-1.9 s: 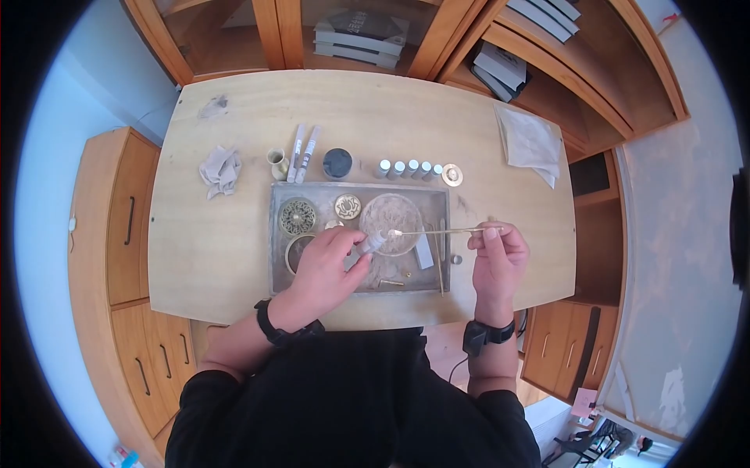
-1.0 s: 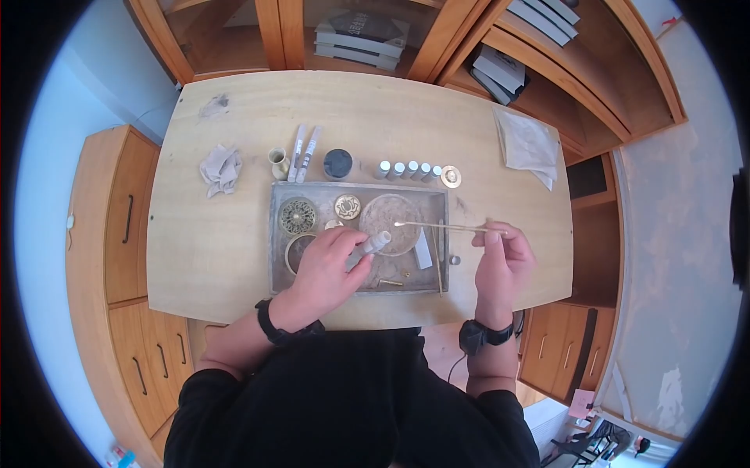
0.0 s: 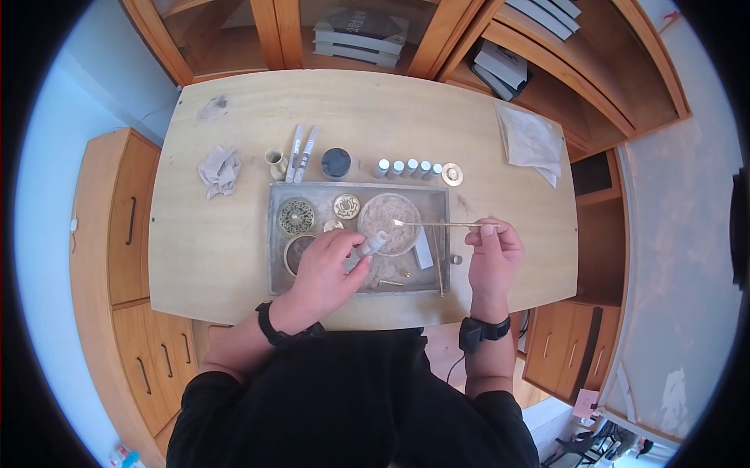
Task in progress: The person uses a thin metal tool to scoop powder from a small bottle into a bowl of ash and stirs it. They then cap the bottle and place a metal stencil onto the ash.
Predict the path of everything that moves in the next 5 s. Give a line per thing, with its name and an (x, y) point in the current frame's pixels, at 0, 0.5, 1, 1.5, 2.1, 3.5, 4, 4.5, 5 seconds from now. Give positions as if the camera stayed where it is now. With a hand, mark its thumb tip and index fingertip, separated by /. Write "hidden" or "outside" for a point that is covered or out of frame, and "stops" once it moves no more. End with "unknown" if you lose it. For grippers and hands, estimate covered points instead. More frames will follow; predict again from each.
thin brass spoon: (446, 225) (447, 233) (441, 240) (453, 217) (453, 233) (445, 242) (452, 237) (444, 245) (432, 246)
right hand: (484, 224)/(480, 220) (484, 229)/(482, 224) (474, 244)/(473, 237) (485, 225)/(483, 218) (485, 234)/(484, 232) (481, 246)/(479, 240) (482, 239)/(480, 236) (471, 243)/(469, 240) (457, 247)/(456, 241)

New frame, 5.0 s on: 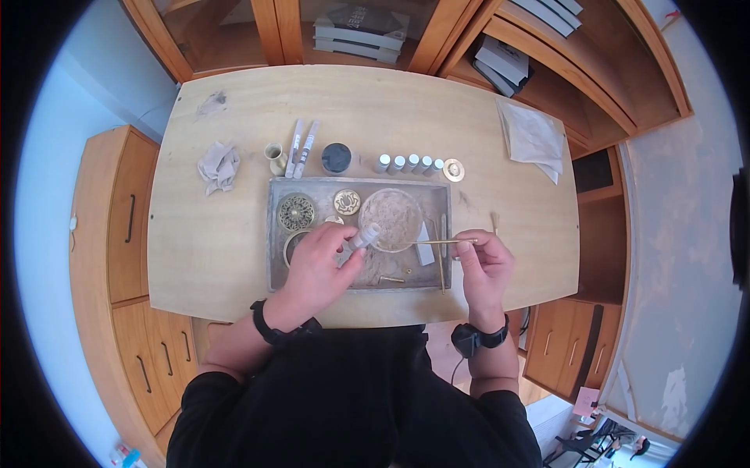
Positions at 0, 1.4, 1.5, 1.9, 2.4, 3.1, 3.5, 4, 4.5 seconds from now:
thin brass spoon: (434, 242) (439, 228) (437, 231) (435, 238) (441, 207) (432, 210) (441, 215) (437, 227) (438, 234)
right hand: (459, 243)/(458, 237) (475, 234)/(474, 227) (473, 237)/(472, 230) (471, 245)/(469, 239) (473, 214)/(472, 209) (464, 216)/(460, 211) (478, 219)/(474, 215) (474, 230)/(472, 224) (474, 241)/(472, 233)

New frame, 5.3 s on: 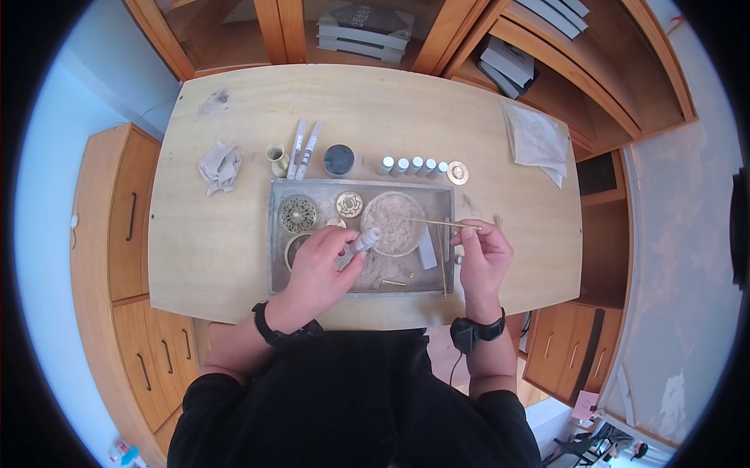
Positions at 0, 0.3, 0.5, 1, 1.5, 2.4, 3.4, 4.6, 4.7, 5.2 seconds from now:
thin brass spoon: (438, 223) (440, 223) (442, 229) (437, 236) (441, 227) (440, 227) (440, 235) (438, 239) (436, 241) (435, 235)
right hand: (465, 228)/(462, 220) (475, 227)/(471, 224) (481, 233)/(478, 228) (472, 244)/(470, 237) (477, 235)/(476, 228) (475, 230)/(471, 226) (475, 244)/(474, 238) (477, 245)/(475, 240) (475, 247)/(473, 242) (473, 240)/(471, 234)

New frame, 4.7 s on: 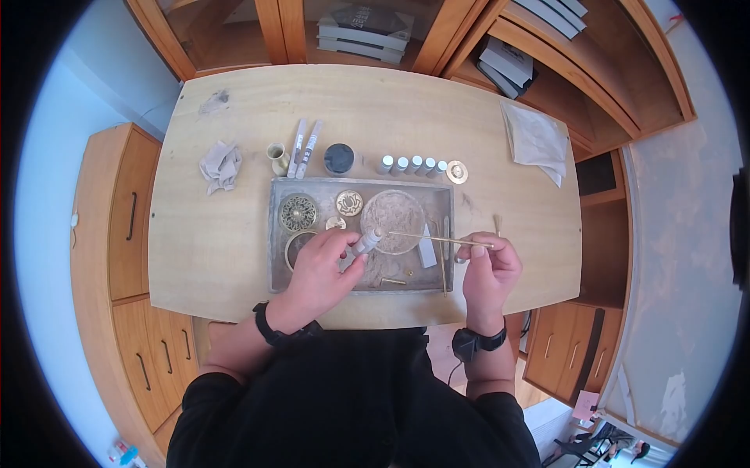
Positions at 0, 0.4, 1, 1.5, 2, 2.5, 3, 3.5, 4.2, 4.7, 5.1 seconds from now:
thin brass spoon: (436, 239) (434, 233) (441, 243) (438, 235) (449, 233) (448, 243) (433, 243) (428, 238) (423, 231) (437, 234) (434, 238)
right hand: (475, 245)/(473, 240) (472, 238)/(470, 232) (476, 241)/(473, 239) (477, 238)/(476, 234) (482, 240)/(481, 234) (480, 243)/(479, 240) (466, 240)/(465, 236) (458, 237)/(455, 235) (455, 233)/(453, 230) (475, 240)/(474, 235) (471, 244)/(471, 240)

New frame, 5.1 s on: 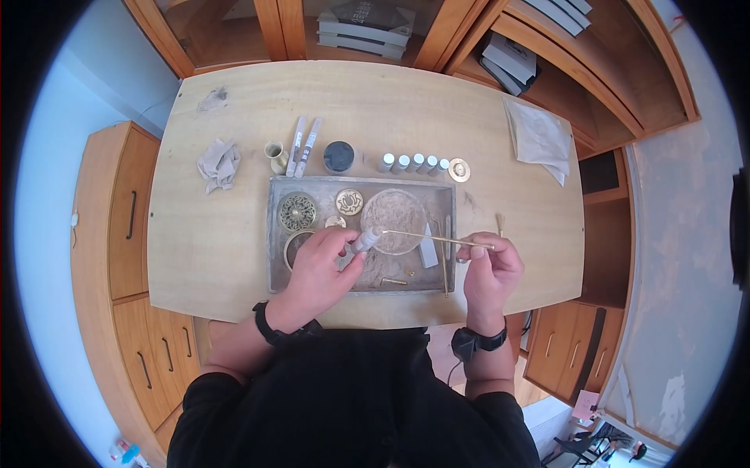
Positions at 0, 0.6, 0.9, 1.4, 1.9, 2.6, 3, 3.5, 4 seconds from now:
thin brass spoon: (436, 239) (445, 232) (443, 229) (437, 230) (437, 240) (459, 246) (459, 253) (445, 259) (446, 280)
small glass powder bottle: (364, 241) (365, 241) (364, 241) (364, 241) (365, 245) (366, 251) (353, 247) (359, 256) (364, 254)
right hand: (473, 246)/(473, 241) (477, 246)/(478, 239) (468, 238)/(468, 231) (472, 235)/(470, 232) (473, 248)/(475, 244) (488, 268)/(494, 266) (476, 281)/(484, 278) (444, 296)/(447, 295) (471, 278)/(484, 261)

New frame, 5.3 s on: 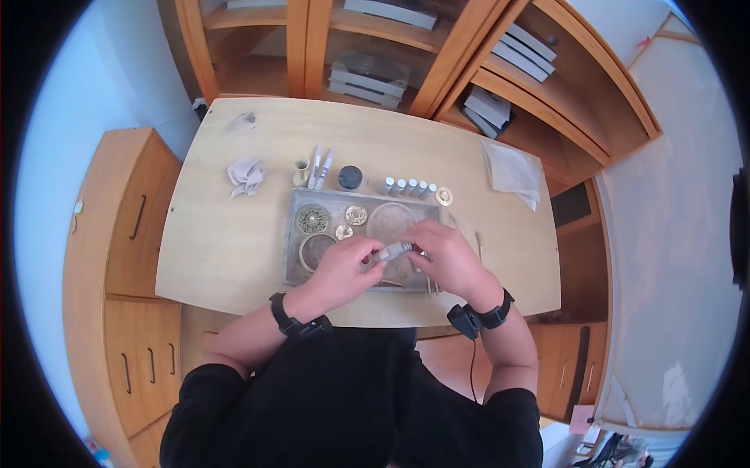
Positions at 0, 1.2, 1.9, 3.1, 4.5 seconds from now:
small glass powder bottle: (388, 253) (387, 251) (389, 255) (381, 257) (316, 245)
small silver bottle cap: (407, 247) (402, 244) (404, 249) (397, 251) (325, 242)
left hand: (383, 265)/(382, 251) (378, 263)/(381, 249) (380, 266)/(384, 253) (376, 269)/(378, 257) (322, 244)/(321, 237)
right hand: (411, 255)/(402, 238) (404, 251)/(397, 241) (408, 257)/(404, 245) (401, 258)/(398, 249) (363, 183)/(355, 165)

